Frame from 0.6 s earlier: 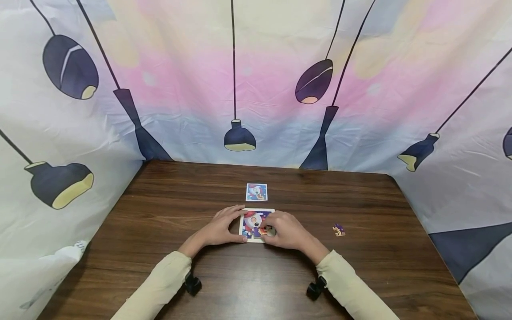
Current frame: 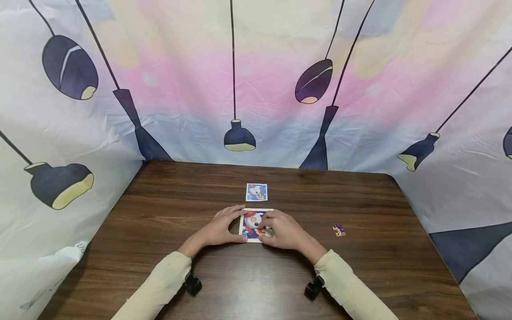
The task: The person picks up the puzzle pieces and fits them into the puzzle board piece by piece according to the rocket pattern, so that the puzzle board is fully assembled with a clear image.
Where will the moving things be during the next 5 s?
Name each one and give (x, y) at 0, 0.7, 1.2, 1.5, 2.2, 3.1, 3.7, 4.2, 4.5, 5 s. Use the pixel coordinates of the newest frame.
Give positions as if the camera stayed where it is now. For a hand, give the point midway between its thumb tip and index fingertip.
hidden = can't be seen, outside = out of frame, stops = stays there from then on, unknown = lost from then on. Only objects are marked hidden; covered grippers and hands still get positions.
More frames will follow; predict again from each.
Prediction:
purple and orange puzzle piece: (339, 230) (339, 230) (339, 230) (339, 230) hidden (338, 230) (338, 230) (338, 229) (332, 225) (312, 224)
right hand: (252, 235) (251, 234) (255, 231) (275, 224) (320, 225) (335, 231) (335, 232) (335, 232) (328, 228) (308, 227)

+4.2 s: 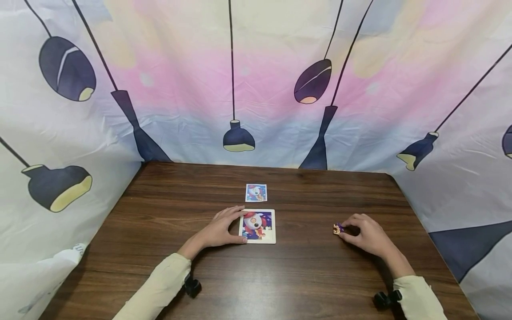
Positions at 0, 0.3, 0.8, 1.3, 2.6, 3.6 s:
purple and orange puzzle piece: (338, 229) (332, 226) (312, 224) (293, 227) (266, 232) (266, 233)
right hand: (335, 232) (328, 229) (308, 228) (288, 230) (263, 236) (259, 235)

